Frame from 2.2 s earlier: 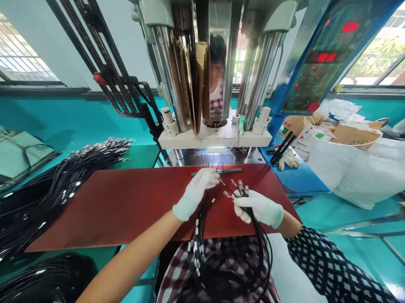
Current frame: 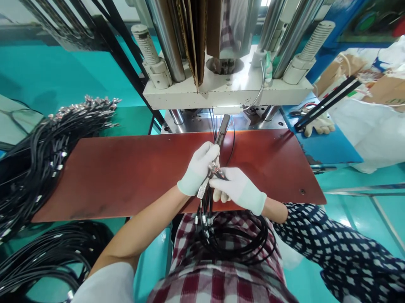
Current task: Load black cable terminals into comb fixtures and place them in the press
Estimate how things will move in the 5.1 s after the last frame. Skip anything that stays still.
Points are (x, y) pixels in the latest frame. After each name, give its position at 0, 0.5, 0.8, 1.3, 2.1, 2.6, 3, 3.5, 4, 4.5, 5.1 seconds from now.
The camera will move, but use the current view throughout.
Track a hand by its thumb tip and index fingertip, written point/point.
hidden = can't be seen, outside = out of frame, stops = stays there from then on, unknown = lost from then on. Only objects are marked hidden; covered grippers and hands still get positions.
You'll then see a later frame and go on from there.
bundle of black cables with metal terminals: (261, 234) (260, 229) (262, 227) (262, 227) (260, 222) stops
left hand: (219, 145)/(215, 159) (214, 143)/(212, 157) (214, 143)/(213, 157) (218, 146)/(213, 159) (217, 146)/(215, 161) (219, 149)/(217, 162) (221, 150)/(215, 162) (222, 151)/(213, 162) (219, 149)/(217, 164) (224, 154)/(216, 163) (221, 152)/(220, 166)
right hand: (211, 182)/(213, 189) (214, 173)/(218, 175) (212, 171)/(221, 181) (212, 174)/(216, 180) (225, 168)/(217, 174) (220, 172)/(226, 178) (216, 174)/(225, 178) (214, 174)/(223, 177) (220, 170)/(220, 176) (219, 168)/(230, 176) (226, 164)/(231, 173)

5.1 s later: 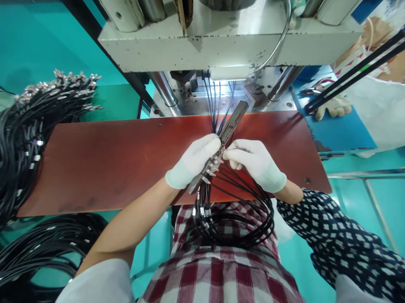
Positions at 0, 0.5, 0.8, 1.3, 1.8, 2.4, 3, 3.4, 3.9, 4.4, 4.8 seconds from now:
metal comb fixture bar: (219, 147) (221, 148) (218, 149) (219, 150) (221, 149) (218, 153) (217, 158) (217, 159) (219, 157) (216, 158) (215, 157)
bundle of black cables with metal terminals: (268, 221) (270, 221) (273, 221) (275, 221) (273, 221) (275, 223) (271, 224) (268, 222) (264, 221) (259, 221) (251, 224)
left hand: (220, 139)/(219, 155) (227, 146)/(216, 156) (223, 144)/(216, 156) (223, 144)/(220, 157) (228, 150)/(217, 158) (226, 147)/(222, 158) (226, 150)/(224, 160) (229, 149)/(221, 162) (231, 151)/(219, 160) (226, 148)/(218, 160) (226, 148)/(216, 159)
right hand: (227, 153)/(233, 164) (228, 155)/(229, 163) (246, 153)/(237, 152) (237, 146)/(238, 158) (232, 148)/(236, 160) (300, 136)/(274, 144) (266, 141)/(263, 153) (240, 147)/(241, 158) (240, 144)/(244, 158) (235, 159)/(235, 157) (226, 166)/(227, 165)

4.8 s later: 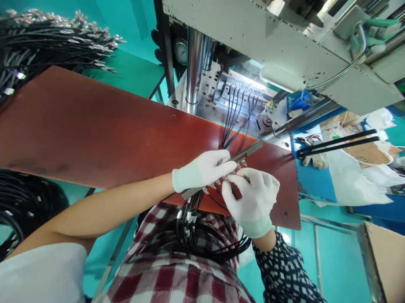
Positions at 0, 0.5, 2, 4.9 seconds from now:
metal comb fixture bar: (223, 167) (225, 168) (222, 170) (235, 162)
bundle of black cables with metal terminals: (240, 242) (238, 245) (245, 239) (250, 197)
bundle of black cables with metal terminals: (191, 208) (191, 208) (191, 208) (206, 161)
left hand: (237, 163)/(224, 171) (237, 163)/(224, 170) (237, 162)/(222, 171) (249, 112)/(247, 120)
right hand: (229, 179)/(229, 179) (224, 183)/(226, 182) (240, 175)/(241, 174) unknown

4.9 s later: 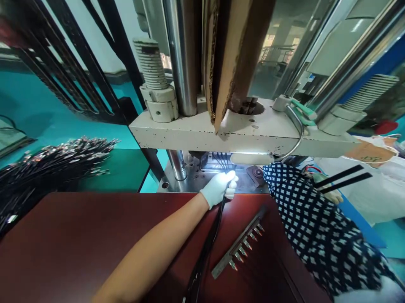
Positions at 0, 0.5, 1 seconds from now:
bundle of black cables with metal terminals: (208, 244) (210, 273) outside
left hand: (235, 171)/(236, 180) (242, 179)/(241, 191) (102, 223)/(111, 238)

